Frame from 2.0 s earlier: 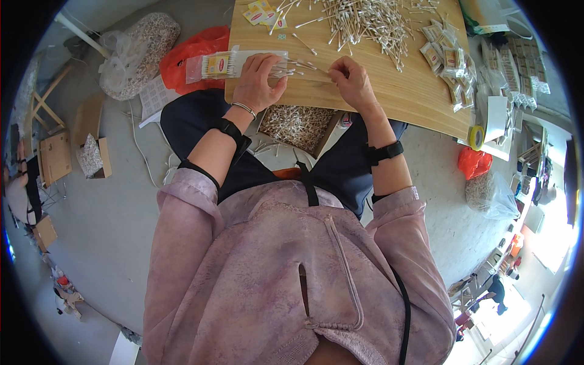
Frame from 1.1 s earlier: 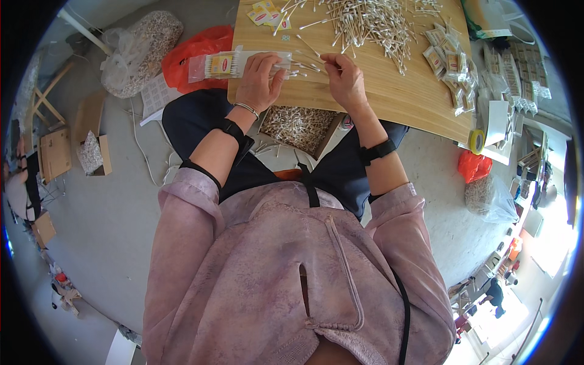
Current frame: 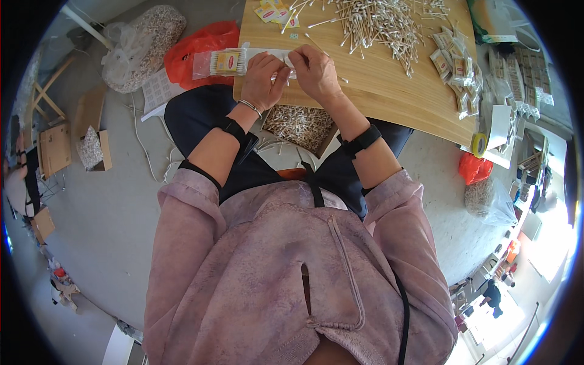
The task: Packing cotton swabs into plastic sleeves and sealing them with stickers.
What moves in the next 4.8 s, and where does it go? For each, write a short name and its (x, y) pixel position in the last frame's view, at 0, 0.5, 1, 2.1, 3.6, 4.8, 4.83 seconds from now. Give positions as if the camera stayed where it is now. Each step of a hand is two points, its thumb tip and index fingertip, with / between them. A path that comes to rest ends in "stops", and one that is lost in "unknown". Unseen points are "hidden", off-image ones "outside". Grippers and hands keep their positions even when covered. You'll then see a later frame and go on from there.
left hand: (288, 71)/(285, 70) (272, 54)/(271, 53) (277, 57)/(280, 51) (289, 65)/(285, 61) (259, 52)/(263, 38) (280, 65)/(283, 53) (284, 67)/(287, 56)
right hand: (292, 55)/(295, 58) (300, 129)/(301, 127) (306, 94)/(304, 87) (316, 61)/(316, 59) (286, 78)/(288, 72) (311, 76)/(311, 71) (307, 79)/(307, 74)

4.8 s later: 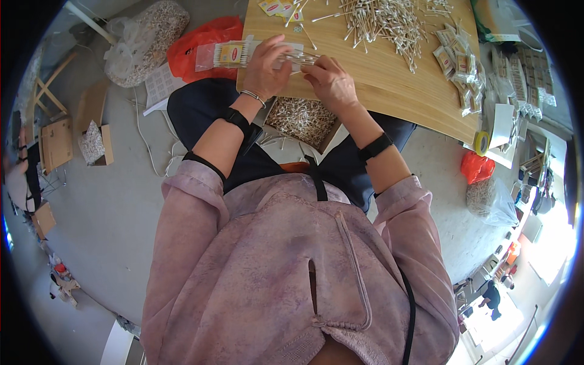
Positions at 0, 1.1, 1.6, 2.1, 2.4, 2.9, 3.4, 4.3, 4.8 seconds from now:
single cotton swab: (308, 36) (308, 36) (308, 36) (308, 36) (308, 36) (308, 36) (308, 36) (316, 15) hidden
left hand: (288, 61)/(291, 50) (291, 61)/(290, 58) (288, 56)/(286, 54) (288, 56)/(285, 53) (290, 60)/(289, 56) (297, 67)/(295, 60) (302, 72)/(298, 49) (302, 79)/(298, 57) (303, 78)/(297, 59)
right hand: (311, 73)/(311, 68) (305, 74)/(303, 71) (303, 71)/(301, 64) (303, 74)/(306, 70) (304, 75)/(307, 71) (308, 94)/(310, 90) (309, 73)/(308, 63) (320, 28)/(321, 24) (298, 31)/(305, 29)

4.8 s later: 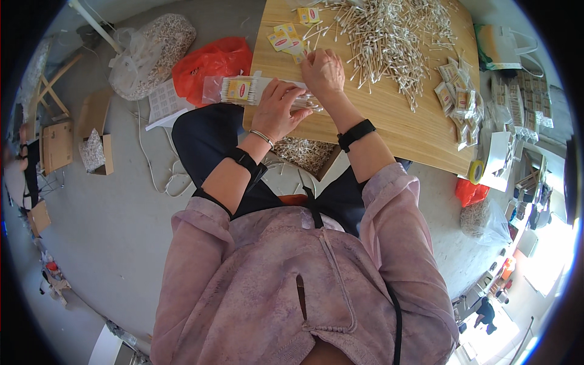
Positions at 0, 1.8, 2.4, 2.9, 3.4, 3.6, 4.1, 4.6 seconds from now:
bunch of cotton swabs: (306, 100) (294, 96) (294, 94) (295, 98) (292, 94) stops
yellow label card: (300, 56) (311, 61) stops
left hand: (307, 111)/(302, 92) (298, 107)/(294, 70) (304, 107)/(292, 67) (281, 85)/(281, 65) (279, 84)/(279, 66) (277, 83)/(277, 65) (280, 84)/(280, 65) (276, 80)/(274, 61)
right hand: (304, 62)/(311, 60) (299, 99)/(302, 94) (304, 98)/(305, 91) (307, 114)/(309, 110) (293, 107)/(306, 78) (291, 112)/(307, 82) (282, 119)/(298, 85) (287, 108)/(303, 75)

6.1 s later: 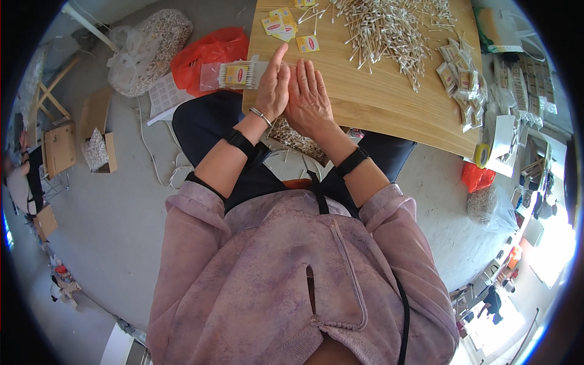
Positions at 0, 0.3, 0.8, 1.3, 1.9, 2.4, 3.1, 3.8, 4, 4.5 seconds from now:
left hand: (287, 65)/(284, 44) (277, 60)/(276, 43) (282, 63)/(284, 43) (273, 59)/(278, 42) (271, 62)/(276, 44) (265, 65)/(270, 48) (266, 62)/(273, 45) (264, 61)/(273, 45) (268, 60)/(277, 44) (270, 57)/(279, 44)
right hand: (283, 98)/(294, 69) (282, 98)/(293, 68) (278, 96)/(290, 66) (279, 97)/(286, 66) (279, 103)/(291, 72) (297, 74)/(299, 71) (328, 78)/(333, 59) (342, 66)/(331, 49) (326, 68)/(327, 48) (279, 100)/(297, 64)

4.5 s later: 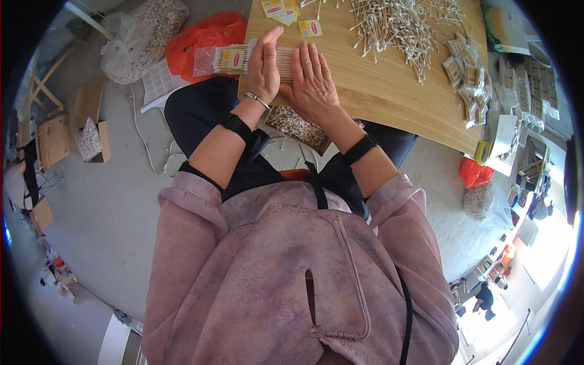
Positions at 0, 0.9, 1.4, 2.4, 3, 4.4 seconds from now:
left hand: (269, 42)/(278, 29) (291, 104)/(288, 78) (296, 106)/(288, 74) (302, 98)/(286, 65) (306, 91)/(285, 57) (306, 80)/(283, 52)

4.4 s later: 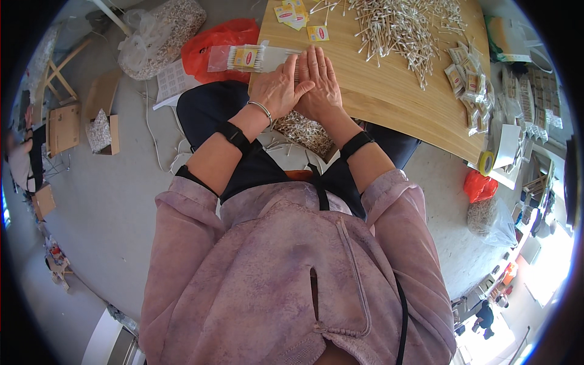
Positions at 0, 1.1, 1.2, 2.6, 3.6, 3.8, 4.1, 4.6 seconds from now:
bunch of cotton swabs: (297, 66) (291, 69) (291, 69) (287, 63) (283, 64) stops
left hand: (313, 84)/(292, 57) (295, 40)/(295, 34) (297, 39)/(298, 30) (280, 48)/(288, 35) (280, 59)/(286, 41) (277, 56)/(283, 39) (274, 56)/(282, 42) (263, 48)/(273, 34)
right hand: (289, 86)/(304, 51) (273, 99)/(304, 54) (273, 99)/(304, 54) (280, 77)/(300, 50) (278, 81)/(296, 53) (278, 82)/(294, 53) (278, 82)/(295, 52) (275, 85)/(293, 54)

